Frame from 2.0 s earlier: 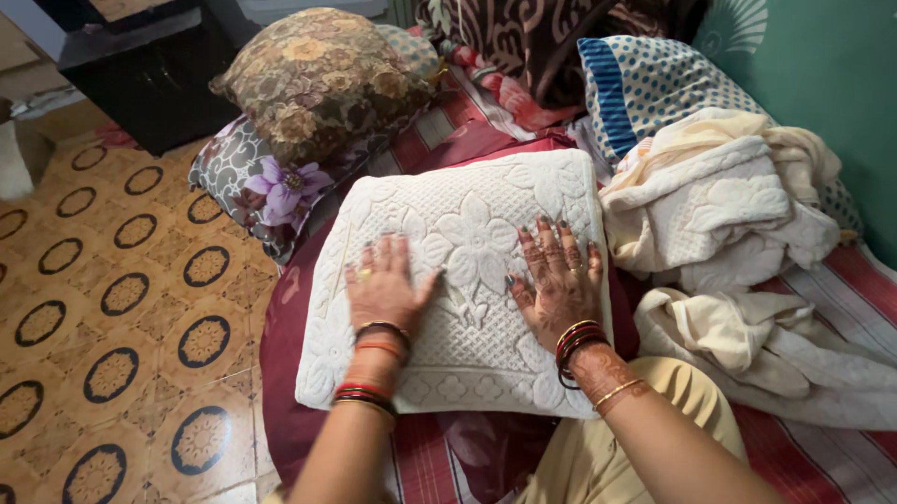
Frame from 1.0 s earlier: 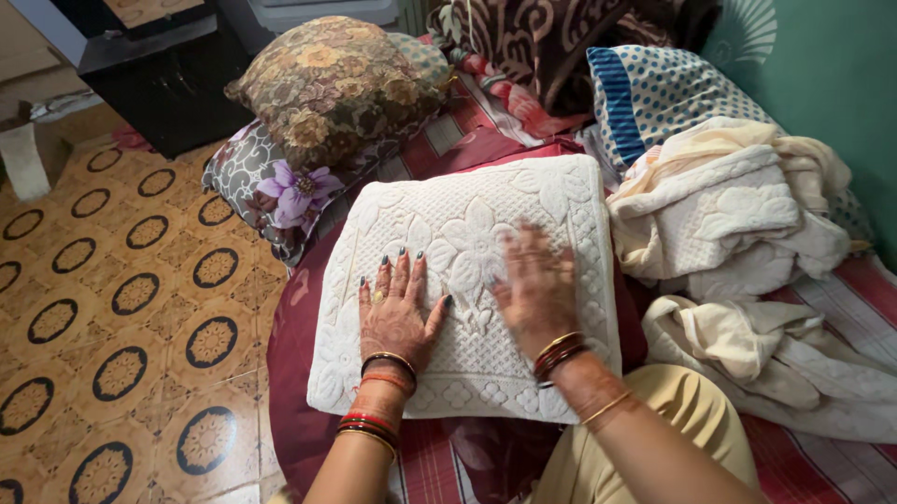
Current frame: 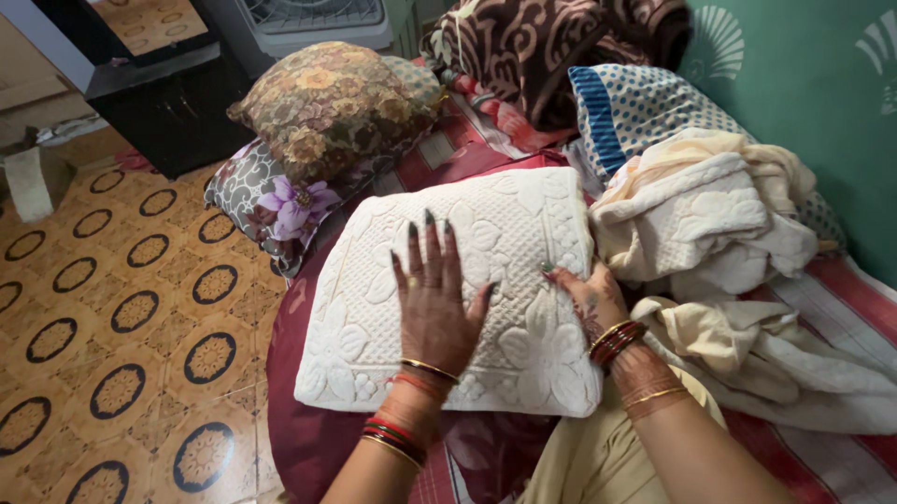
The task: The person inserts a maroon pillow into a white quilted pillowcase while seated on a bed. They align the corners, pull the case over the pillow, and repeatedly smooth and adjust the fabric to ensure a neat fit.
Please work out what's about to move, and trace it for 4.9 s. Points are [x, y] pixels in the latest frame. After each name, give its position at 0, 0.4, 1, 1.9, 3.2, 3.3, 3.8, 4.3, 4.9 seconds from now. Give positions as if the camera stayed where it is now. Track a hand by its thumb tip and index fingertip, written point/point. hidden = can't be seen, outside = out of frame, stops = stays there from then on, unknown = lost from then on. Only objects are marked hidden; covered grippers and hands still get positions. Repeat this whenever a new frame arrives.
left hand: [489, 286]/[442, 231] [461, 312]/[419, 266] [403, 302]/[358, 270] [411, 275]/[364, 238] [368, 261]/[348, 249] [347, 265]/[321, 257] [399, 272]/[369, 242] [401, 277]/[369, 247] [397, 279]/[366, 250]
right hand: [554, 268]/[566, 259] [541, 275]/[568, 263] [539, 287]/[569, 269] [540, 263]/[558, 257] [512, 223]/[508, 181] [525, 220]/[520, 179] [503, 194]/[541, 134] [443, 253]/[450, 211] [551, 201]/[579, 163]

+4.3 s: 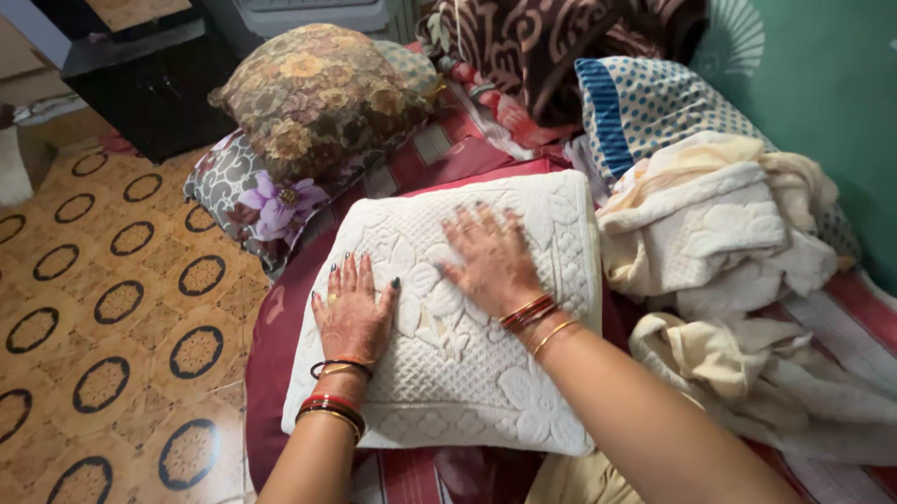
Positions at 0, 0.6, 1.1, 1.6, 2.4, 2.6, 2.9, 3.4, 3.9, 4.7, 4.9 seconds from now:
left hand: [394, 286]/[361, 254] [391, 289]/[358, 257] [394, 290]/[363, 258] [468, 307]/[471, 258] [357, 277]/[325, 254] [376, 294]/[347, 261] [402, 312]/[369, 275] [398, 310]/[364, 273] [398, 313]/[363, 278] [432, 349]/[422, 299] [433, 351]/[420, 300]
right hand: [439, 263]/[446, 218] [554, 207]/[584, 166] [461, 272]/[459, 227] [498, 238]/[511, 193] [496, 243]/[507, 198] [496, 240]/[508, 197] [385, 298]/[381, 239] [535, 244]/[545, 199] [417, 359]/[407, 306] [466, 357]/[440, 314] [502, 317]/[501, 270]

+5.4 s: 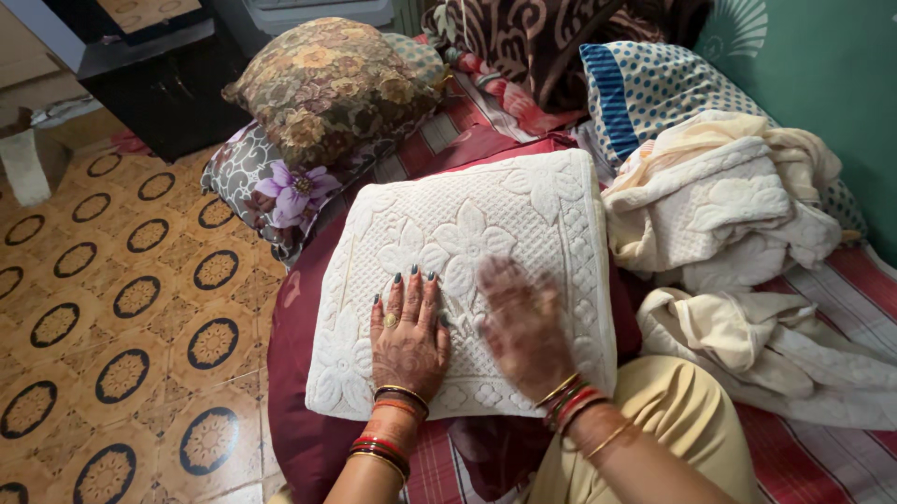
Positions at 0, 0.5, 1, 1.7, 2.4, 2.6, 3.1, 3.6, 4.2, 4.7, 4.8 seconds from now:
white quilted pillowcase: [465, 286] [465, 286] [465, 286] [480, 286] [504, 287] stops
left hand: [442, 328]/[428, 278] [443, 329]/[431, 277] [445, 323]/[435, 275] [359, 288]/[315, 288] [468, 252]/[430, 216] [471, 245]/[433, 210] [506, 221]/[486, 183] [461, 230]/[439, 195] [418, 239]/[371, 202] [423, 260]/[373, 217] [435, 280]/[396, 237]
right hand: [482, 318]/[486, 268] [564, 288]/[585, 238] [486, 324]/[480, 273] [586, 243]/[614, 202] [519, 209]/[530, 165] [517, 202]/[533, 162] [526, 206]/[540, 165] [470, 213]/[474, 173] [422, 233]/[420, 183] [437, 246]/[439, 189] [451, 268]/[446, 215]

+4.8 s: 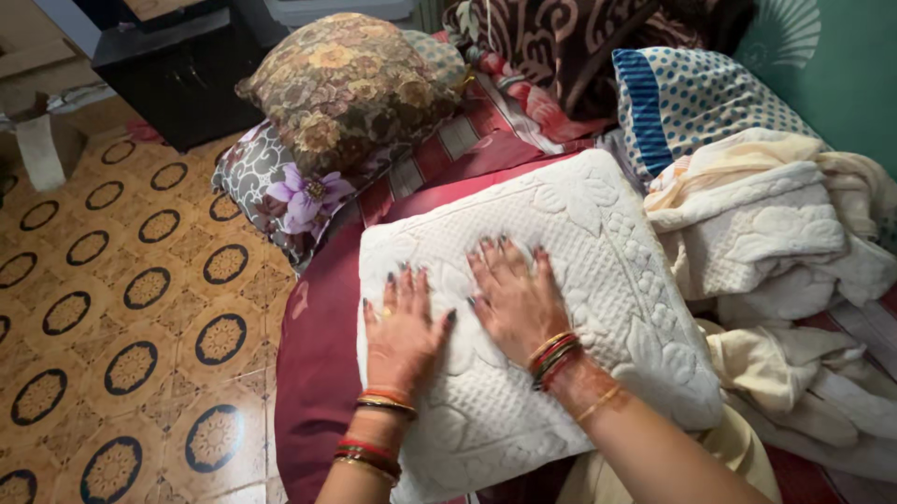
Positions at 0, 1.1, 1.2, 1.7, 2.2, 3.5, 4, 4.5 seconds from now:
white quilted pillowcase: [526, 316] [526, 316] [526, 316] [526, 316] [524, 319] [504, 217] [519, 277] [519, 277]
maroon pillow: hidden hidden hidden hidden hidden [474, 358] [504, 377] [504, 377]
left hand: [449, 302]/[409, 254] [435, 349]/[403, 307] [434, 350]/[403, 309] [421, 364]/[387, 325] [403, 345]/[365, 313] [347, 290]/[331, 276] [490, 338]/[434, 282] [488, 344]/[439, 289]
right hand: [467, 293]/[465, 235] [598, 259]/[636, 215] [546, 286]/[587, 243] [518, 333]/[513, 284] [494, 473]/[469, 377] [616, 228]/[600, 217] [634, 164]/[743, 96] [537, 282]/[545, 228]

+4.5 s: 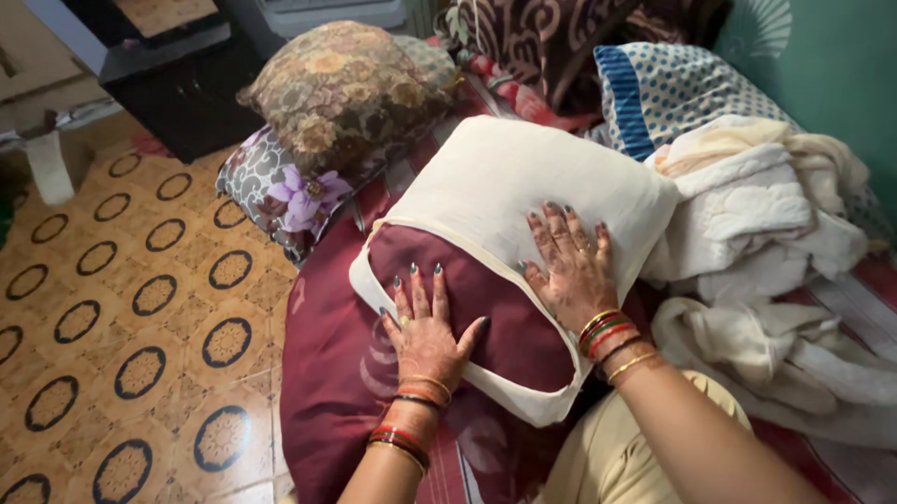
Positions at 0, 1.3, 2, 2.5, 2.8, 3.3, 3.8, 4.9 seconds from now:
left hand: [484, 326]/[436, 275] [480, 326]/[437, 275] [492, 315]/[478, 260] [489, 315]/[479, 265] [489, 317]/[479, 266] [490, 317]/[479, 268] [489, 316]/[478, 267] [418, 262]/[395, 230]
right hand: [527, 265]/[533, 214] [493, 274]/[490, 266] [494, 262]/[486, 233] [536, 244]/[548, 195] [629, 226]/[656, 191] [491, 263]/[481, 220] [593, 209]/[623, 171] [502, 254]/[503, 207]

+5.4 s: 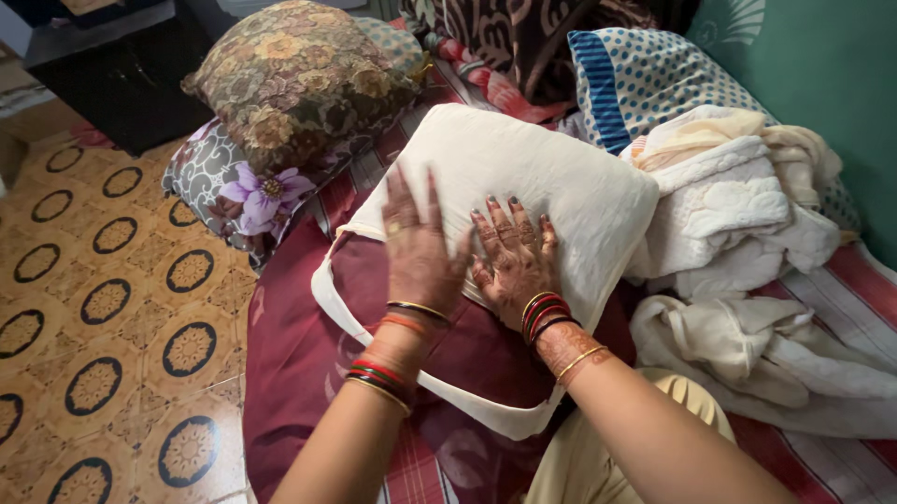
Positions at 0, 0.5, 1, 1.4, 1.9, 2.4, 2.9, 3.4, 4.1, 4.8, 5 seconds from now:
white quilted pillowcase: [493, 244] [493, 244] [493, 244] [493, 244] [493, 247] [491, 238] [499, 233] [499, 230] [494, 242] [515, 233] [521, 232]
maroon pillow: [460, 322] [460, 322] [460, 322] [460, 322] [469, 330] [418, 319] [426, 330] [419, 316] [463, 323] [486, 314] [430, 282]
left hand: [475, 227]/[424, 167] [405, 254]/[362, 223] [461, 253]/[427, 216] [460, 269]/[427, 227] [452, 282]/[420, 243] [542, 311]/[492, 248] [571, 335]/[522, 268] [550, 318]/[530, 309] [362, 287]/[329, 283] [345, 303]/[340, 290] [351, 304]/[352, 293]
right hand: [477, 262]/[477, 210] [477, 262]/[477, 211] [480, 266]/[474, 216] [551, 235]/[560, 185] [580, 247]/[635, 232] [580, 239]/[573, 233] [581, 237]/[585, 239] [592, 225]/[580, 224] [581, 226]/[607, 173] [411, 328]/[400, 297] [440, 288]/[431, 245]

